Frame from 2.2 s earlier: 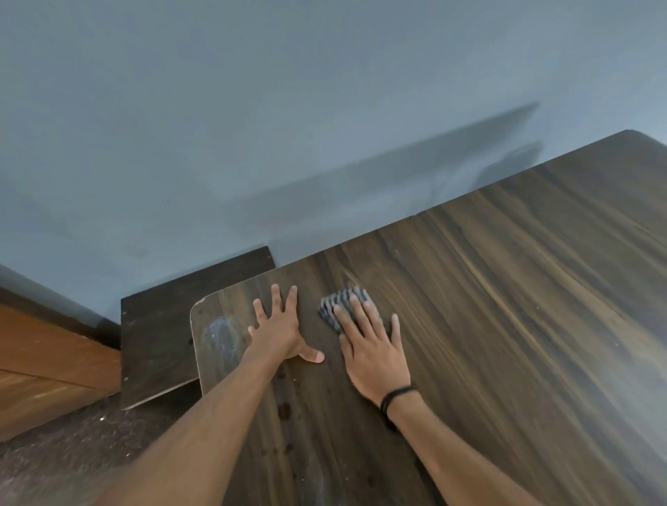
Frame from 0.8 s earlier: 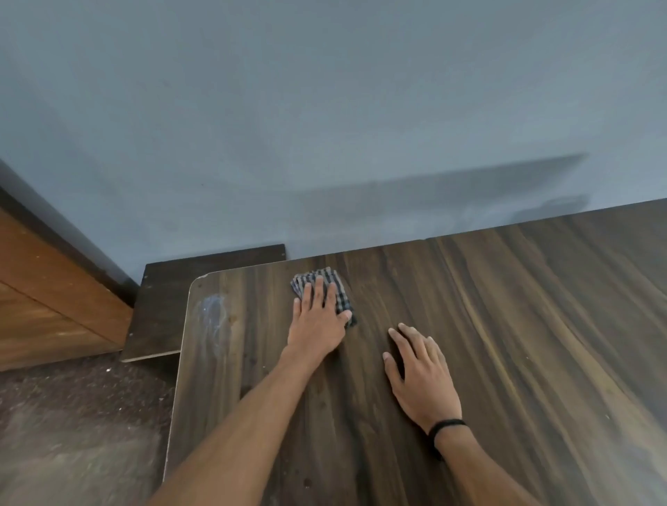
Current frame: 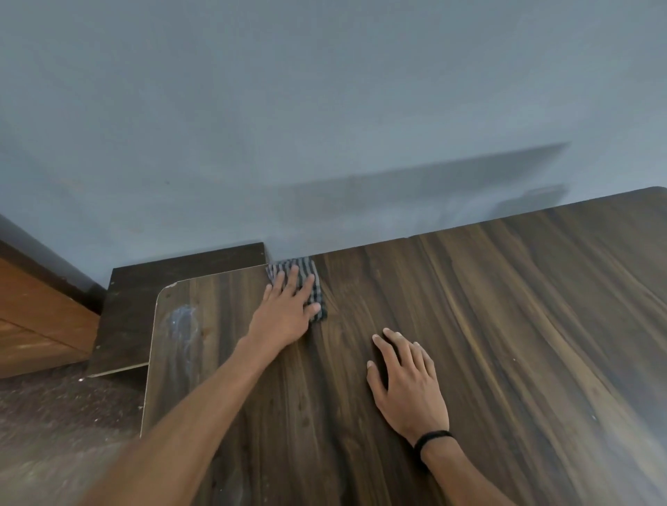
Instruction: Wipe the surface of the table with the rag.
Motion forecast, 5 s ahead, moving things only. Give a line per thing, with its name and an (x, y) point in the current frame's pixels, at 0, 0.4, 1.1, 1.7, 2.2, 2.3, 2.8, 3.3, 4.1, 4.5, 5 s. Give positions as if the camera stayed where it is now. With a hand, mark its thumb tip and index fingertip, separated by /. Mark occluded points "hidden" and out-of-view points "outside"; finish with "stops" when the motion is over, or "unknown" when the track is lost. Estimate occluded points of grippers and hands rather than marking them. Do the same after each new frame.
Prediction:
checkered rag: (296, 284) (291, 310) (296, 303) (297, 323) (289, 290) (298, 309) (291, 312) (279, 342) (302, 397) (301, 477) (292, 469)
left hand: (317, 300)/(309, 270) (311, 330)/(306, 293) (320, 322)/(311, 287) (317, 345)/(310, 303) (314, 306)/(302, 273) (321, 328)/(311, 290) (311, 330)/(305, 294) (305, 360)/(295, 321) (331, 424)/(322, 373) outside/(326, 444) (325, 495)/(313, 435)
right hand: (372, 364)/(377, 338) (371, 361)/(376, 337) (371, 362)/(373, 334) (366, 390)/(363, 329) stops

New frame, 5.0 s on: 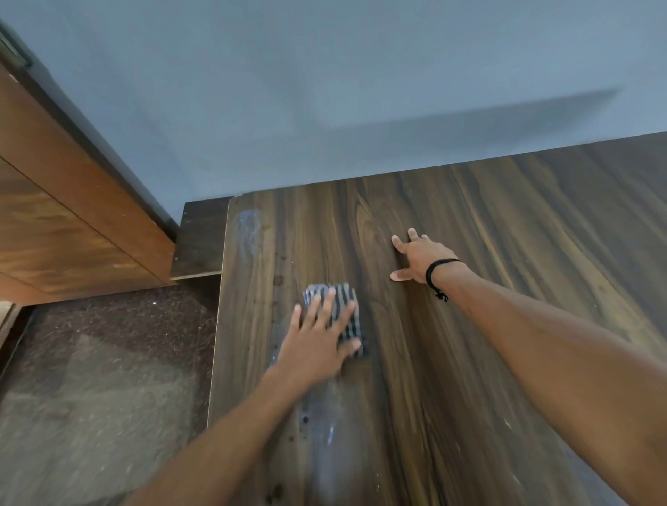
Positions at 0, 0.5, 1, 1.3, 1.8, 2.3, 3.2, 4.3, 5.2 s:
checkered rag: (331, 313) (326, 311) (330, 342) (331, 341) (316, 312) (330, 360) (327, 366) (327, 380) (346, 415)
left hand: (355, 332)/(348, 293) (356, 328)/(343, 292) (355, 366)/(345, 322) (359, 363)/(348, 319) (365, 319)/(345, 287) (361, 337)/(340, 302) (358, 354)/(345, 322) (350, 408)/(342, 390) (358, 451)/(360, 405)
right hand: (392, 276)/(395, 234) (405, 325)/(395, 261) (404, 345)/(390, 285) stops

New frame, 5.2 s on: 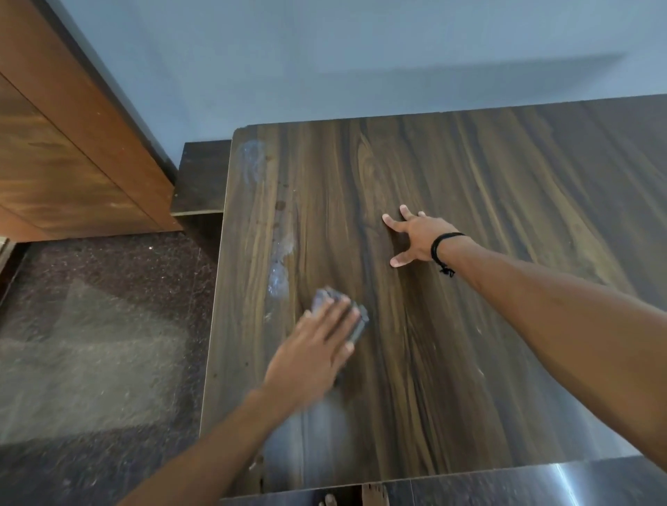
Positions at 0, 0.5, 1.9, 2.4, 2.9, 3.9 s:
checkered rag: (338, 316) (330, 343) (308, 349) (320, 385) (318, 393) (312, 358)
left hand: (347, 344)/(350, 309) (352, 372)/(342, 333) (335, 370)/(316, 336) (350, 411)/(329, 373) (347, 422)/(326, 383) (340, 380)/(320, 343)
right hand: (392, 266)/(385, 214) (391, 266)/(385, 214) (390, 347)/(378, 282) stops

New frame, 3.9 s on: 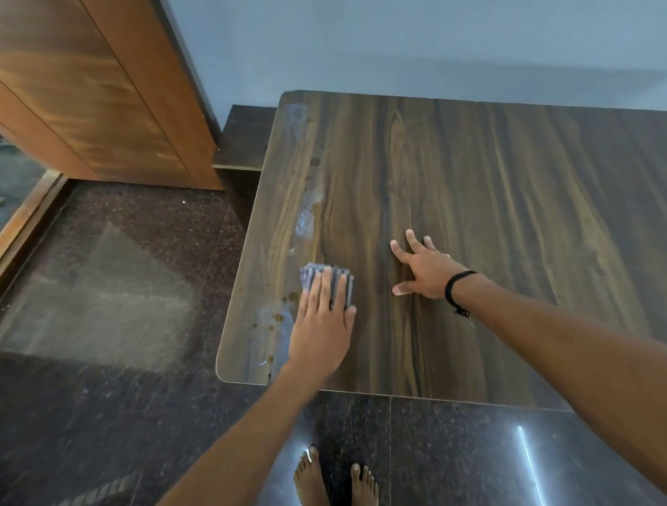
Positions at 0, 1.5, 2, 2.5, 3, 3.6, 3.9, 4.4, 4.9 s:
checkered rag: (326, 286) (318, 204) (325, 181) (323, 148) (335, 128) (339, 90) (332, 89) (333, 96) (328, 100)
left hand: (347, 306)/(334, 276) (334, 223)/(327, 199) (339, 200)/(335, 180) (337, 162)/(333, 141) (344, 141)/(343, 121) (352, 99)/(347, 84) (344, 96)/(340, 82) (344, 107)/(341, 90) (339, 111)/(336, 94)
right hand: (393, 291)/(394, 241) (391, 290)/(392, 240) (392, 259)/(392, 231) (371, 230)/(365, 198) (361, 190)/(357, 146) stops

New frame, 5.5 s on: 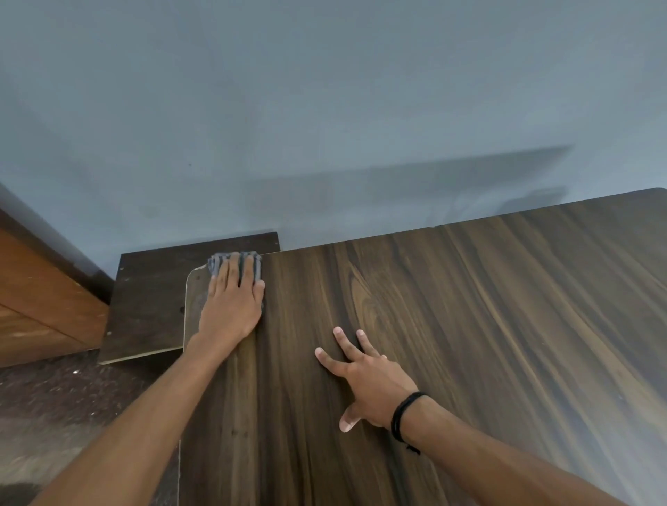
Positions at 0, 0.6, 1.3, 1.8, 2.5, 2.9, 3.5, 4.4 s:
checkered rag: (235, 269) (218, 286) (218, 311) (228, 365) (223, 442) (223, 425) outside outside
left hand: (259, 280)/(245, 254) (238, 298)/(226, 267) (237, 326)/(228, 296) (246, 392)/(241, 350) (249, 480)/(241, 426) (250, 450)/(237, 402) outside/(238, 502) outside
right hand: (346, 423)/(317, 346) (345, 420)/(316, 343) (346, 421)/(315, 346) (344, 424)/(316, 346) (346, 424)/(317, 347) (346, 424)/(318, 347) (345, 421)/(318, 348) outside/(325, 422)

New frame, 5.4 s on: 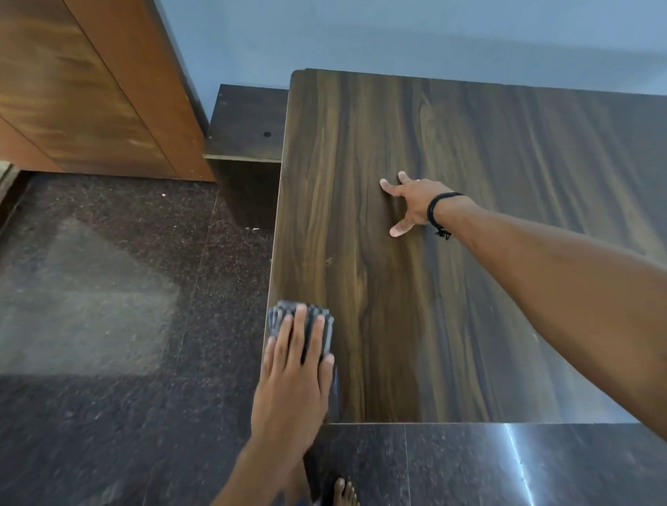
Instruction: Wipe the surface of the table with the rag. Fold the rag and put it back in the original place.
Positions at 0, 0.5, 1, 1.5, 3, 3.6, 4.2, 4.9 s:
checkered rag: (300, 328) (283, 374) (323, 360) (418, 336) (570, 133) outside hidden outside
left hand: (324, 358)/(312, 317) (316, 402)/(295, 361) (352, 388)/(330, 348) (452, 371)/(430, 328) (547, 125)/(538, 115) outside unknown
right hand: (395, 236)/(384, 180) (397, 234)/(394, 204) (397, 235)/(394, 205) (409, 237)/(394, 213) (580, 131)/(579, 99) outside unknown

